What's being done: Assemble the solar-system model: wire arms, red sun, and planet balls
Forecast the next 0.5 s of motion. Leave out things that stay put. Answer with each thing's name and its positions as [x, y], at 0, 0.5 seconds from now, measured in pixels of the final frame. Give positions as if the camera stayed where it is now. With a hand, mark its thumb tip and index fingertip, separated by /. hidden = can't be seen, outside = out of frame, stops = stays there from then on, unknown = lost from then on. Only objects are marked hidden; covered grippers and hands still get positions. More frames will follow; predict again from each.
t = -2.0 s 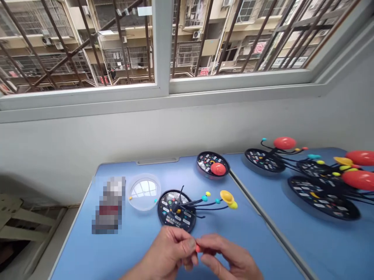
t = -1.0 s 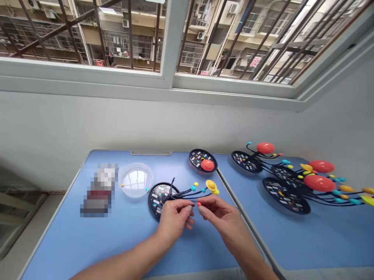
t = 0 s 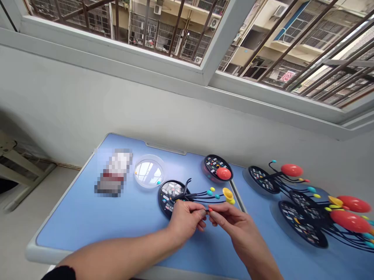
right hand: [211, 212]/[208, 210] [209, 209]/[209, 220]

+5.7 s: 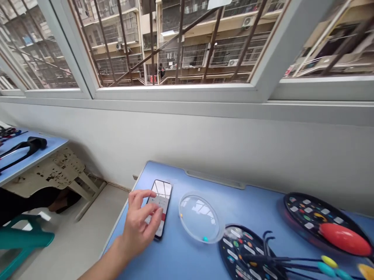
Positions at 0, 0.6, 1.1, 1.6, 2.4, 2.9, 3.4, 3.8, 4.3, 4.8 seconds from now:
black solar-system model base with wire arms: [252, 257] [256, 259] [257, 261] [279, 273] outside [271, 277] outside [258, 263] [256, 265] [253, 265]
small teal planet ball: [205, 238] [205, 238] [239, 273] outside outside outside outside outside outside outside
left hand: [157, 208]/[163, 213] [199, 219]/[197, 230] [207, 224]/[208, 236] outside [282, 264]/[277, 249] [301, 277]/[296, 275] outside/[275, 254] outside outside outside

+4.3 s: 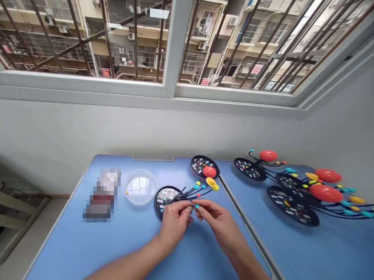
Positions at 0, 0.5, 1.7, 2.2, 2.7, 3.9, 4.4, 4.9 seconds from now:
tiny orange planet ball: [127, 192] [127, 192] [127, 192] [139, 193] [152, 195] [195, 183] [191, 187] [188, 191]
left hand: [191, 208]/[198, 208] [189, 209]/[198, 212] [166, 208]/[174, 204] [130, 187]/[135, 189] [150, 195]/[151, 197] [179, 194]/[182, 185] [185, 194]/[187, 189] [186, 194]/[190, 192]

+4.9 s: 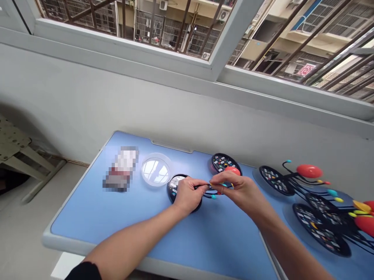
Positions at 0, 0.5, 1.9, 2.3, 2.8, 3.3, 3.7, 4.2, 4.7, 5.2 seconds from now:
large red sun ball: [232, 172] [232, 172] [232, 172] [232, 172] [232, 169] [274, 191] [217, 182] [204, 178] [202, 179] [203, 183]
left hand: [206, 186]/[212, 185] [207, 187]/[213, 186] [178, 190]/[181, 190] [176, 207]/[175, 205] [174, 211]/[176, 213] [180, 204]/[186, 205] [193, 192]/[196, 180] [195, 190]/[201, 187] [195, 190]/[200, 188] [195, 190]/[200, 190]
right hand: [210, 184]/[212, 185] [209, 185]/[213, 187] [268, 223]/[260, 220] [297, 222]/[286, 220] [235, 173]/[235, 166] [306, 205]/[275, 179] [223, 196]/[211, 174] [206, 185]/[197, 174] [200, 187]/[198, 177] [201, 185]/[194, 182]

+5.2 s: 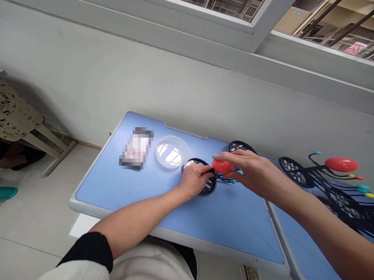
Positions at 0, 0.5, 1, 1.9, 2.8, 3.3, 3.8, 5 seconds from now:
black solar-system model base with wire arms: [200, 177] [200, 176] [200, 177] [200, 177] [210, 170] [197, 166] [196, 167] [202, 165]
small red planet ball: hidden hidden hidden [238, 174] [231, 158] [226, 149] [224, 148] [222, 142]
small teal planet ball: [233, 181] hidden hidden [232, 177] [249, 161] [226, 155] [223, 154] [221, 148]
large red sun ball: [223, 166] [222, 167] [219, 168] [218, 167] [232, 157] [211, 152] [211, 153] [212, 148]
clear round plastic dish: [172, 153] [172, 153] [172, 153] [172, 153] [172, 153] [172, 153] [193, 172] [197, 170]
left hand: [212, 173]/[217, 173] [213, 173]/[216, 173] [213, 172]/[217, 173] [195, 192]/[197, 193] [183, 152]/[184, 159] [181, 156]/[181, 152] [177, 157]/[181, 149] unknown
right hand: [223, 167]/[214, 164] [225, 169]/[216, 172] [222, 168]/[214, 172] [215, 184]/[219, 191] [233, 172]/[230, 174] [216, 166]/[214, 169] [213, 164]/[211, 168] [203, 181]/[210, 152]

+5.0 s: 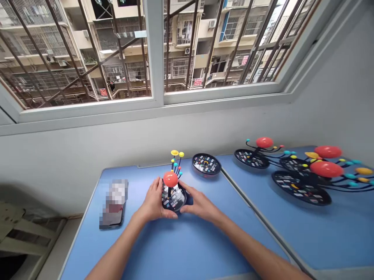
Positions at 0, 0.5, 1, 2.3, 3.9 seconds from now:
black solar-system model base with wire arms: [173, 196] [171, 196] [173, 198] [261, 181] [256, 182]
large red sun ball: [171, 179] [169, 178] [170, 180] [272, 163] [273, 164]
clear round plastic dish: [173, 201] [170, 201] [173, 204] [258, 187] hidden
black round disc with printed labels: [206, 164] [206, 164] [206, 164] [206, 164] [178, 200]
right hand: [178, 211]/[177, 180] [184, 185]/[179, 176] [184, 187]/[179, 180] [265, 185]/[263, 185] [179, 195]/[179, 200]

